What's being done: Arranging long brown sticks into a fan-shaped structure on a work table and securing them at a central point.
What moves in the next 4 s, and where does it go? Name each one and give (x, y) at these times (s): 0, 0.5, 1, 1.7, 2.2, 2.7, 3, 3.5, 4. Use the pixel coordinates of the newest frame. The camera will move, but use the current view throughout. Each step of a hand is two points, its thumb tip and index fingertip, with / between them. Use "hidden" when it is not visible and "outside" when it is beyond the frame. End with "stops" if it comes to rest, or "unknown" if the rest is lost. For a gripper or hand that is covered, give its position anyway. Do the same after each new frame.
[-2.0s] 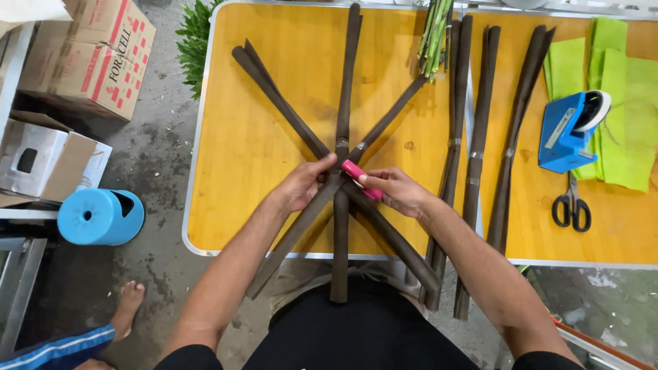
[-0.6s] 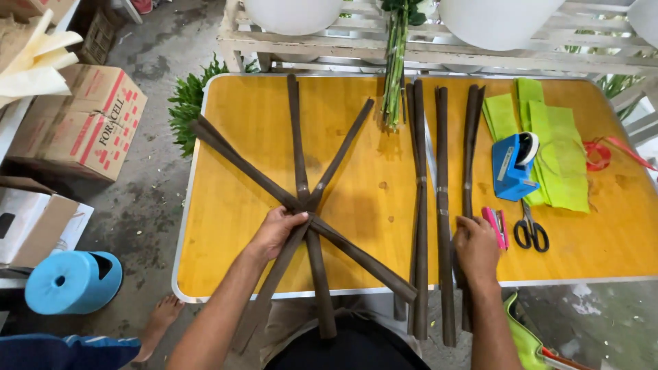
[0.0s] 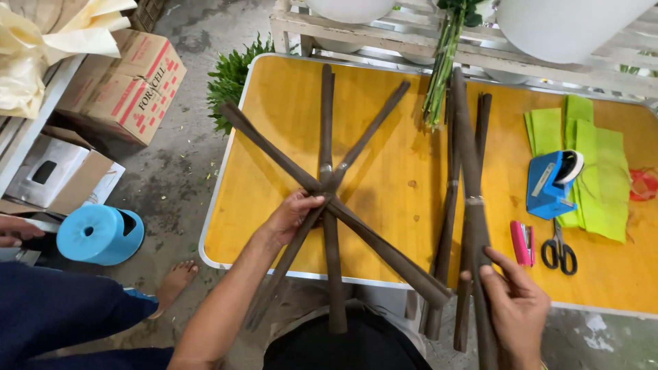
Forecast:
bundle of crossed brown sticks: (328, 196) (340, 189) (349, 193) (352, 197) (341, 196) (336, 199) (340, 201) (344, 201) (315, 196)
rolled brown stick: (474, 201) (372, 187) (355, 170) (355, 166) (348, 164) (344, 165) (348, 166) (355, 167) (392, 154)
left hand: (324, 199)/(332, 200) (340, 189)/(341, 185) (353, 191)/(348, 190) (351, 189)/(345, 188) (341, 191)/(338, 191) (344, 202)/(336, 193) (342, 199)/(338, 191) (342, 201)/(340, 195) (311, 191)/(312, 192)
right hand: (484, 268)/(486, 250) (379, 237)/(382, 227) (353, 216)/(355, 213) (369, 222)/(368, 220) (411, 236)/(391, 217) (389, 243)/(379, 229) (379, 216)/(369, 208) (347, 203)/(345, 194) (388, 184)/(393, 171)

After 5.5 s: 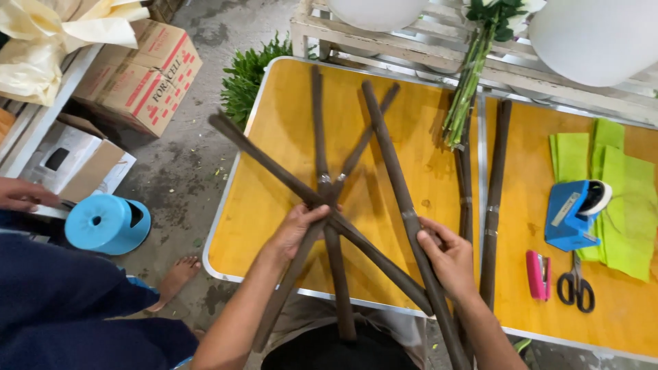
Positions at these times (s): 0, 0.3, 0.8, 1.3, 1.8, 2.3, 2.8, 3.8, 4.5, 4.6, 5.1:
bundle of crossed brown sticks: (326, 209) (325, 196) (350, 196) (370, 215) (362, 219) (350, 209) (354, 213) (350, 217) (350, 195) (352, 197) (362, 198)
rolled brown stick: (408, 215) (416, 219) (385, 201) (363, 189) (363, 189) (363, 189) (344, 186) (340, 186) (339, 168) (344, 168) (357, 169)
left hand: (332, 206)/(333, 201) (327, 194)/(327, 185) (349, 194)/(353, 191) (375, 215)/(366, 204) (358, 211)/(339, 207) (351, 209)/(332, 197) (346, 210)/(330, 201) (359, 225)/(352, 217) (364, 204)/(357, 202) (367, 205)/(361, 205) (377, 231)/(370, 224)
right hand: (420, 235)/(421, 219) (417, 235)/(420, 225) (383, 209)/(386, 200) (426, 223)/(407, 220) (382, 260)/(382, 225) (362, 241)/(358, 220) (414, 220)/(415, 206) (363, 239)/(357, 217) (356, 255)/(371, 222) (354, 267)/(375, 231) (362, 266)/(381, 233)

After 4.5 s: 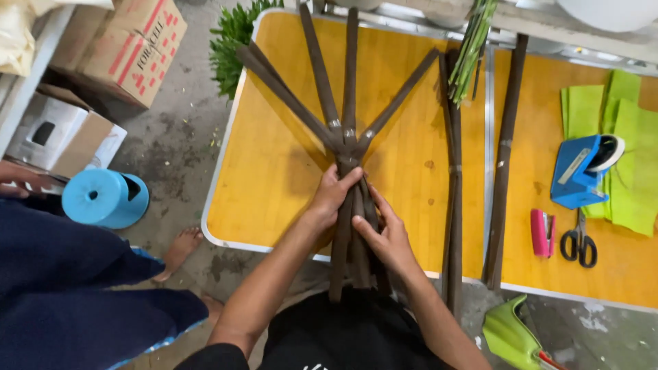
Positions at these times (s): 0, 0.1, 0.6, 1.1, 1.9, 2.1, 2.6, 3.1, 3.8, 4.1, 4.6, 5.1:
bundle of crossed brown sticks: (347, 159) (350, 161) (360, 162) (364, 162) (363, 167) (364, 166) (362, 163) (359, 159) (360, 152) stops
rolled brown stick: (334, 125) (339, 125) (354, 126) (360, 127) (363, 130) (364, 127) (361, 124) (352, 124) (353, 116) (361, 121) (352, 118) (353, 124)
left hand: (362, 168)/(355, 166) (366, 169)/(359, 169) (376, 195)/(369, 188) (376, 196)/(376, 190) (335, 114)/(344, 119) (327, 120)/(350, 126) (361, 130)/(358, 131) (350, 126)/(350, 131) (351, 170)/(348, 158) (362, 171)/(366, 163) (352, 167)/(352, 155) (355, 173)/(356, 162)
right hand: (355, 220)/(370, 186) (353, 232)/(374, 195) (361, 231)/(380, 198) (361, 238)/(380, 198) (364, 241)/(381, 205) (364, 239)/(381, 202) (362, 239)/(382, 203) (363, 236)/(382, 200) (359, 223)/(376, 188) (362, 220)/(382, 186) (367, 217)/(383, 188) (370, 213)/(388, 186)

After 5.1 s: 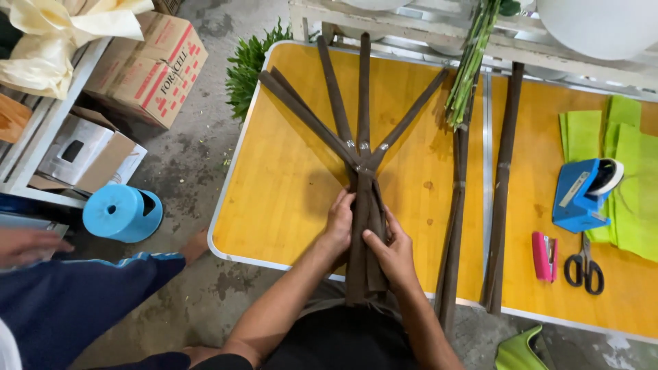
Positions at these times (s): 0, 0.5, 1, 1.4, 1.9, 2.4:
rolled brown stick: (459, 186) (459, 186) (459, 186) (459, 186) (453, 181) (406, 164)
left hand: (356, 192)/(358, 182) (361, 191)/(349, 193) (374, 208)/(372, 205) (375, 214)/(371, 214) (375, 218)/(365, 218) (367, 219)/(362, 218)
right hand: (368, 231)/(387, 204) (366, 230)/(380, 207) (385, 229)/(381, 213) (385, 251)/(382, 235) (426, 249)/(434, 234) (377, 225)/(377, 207)

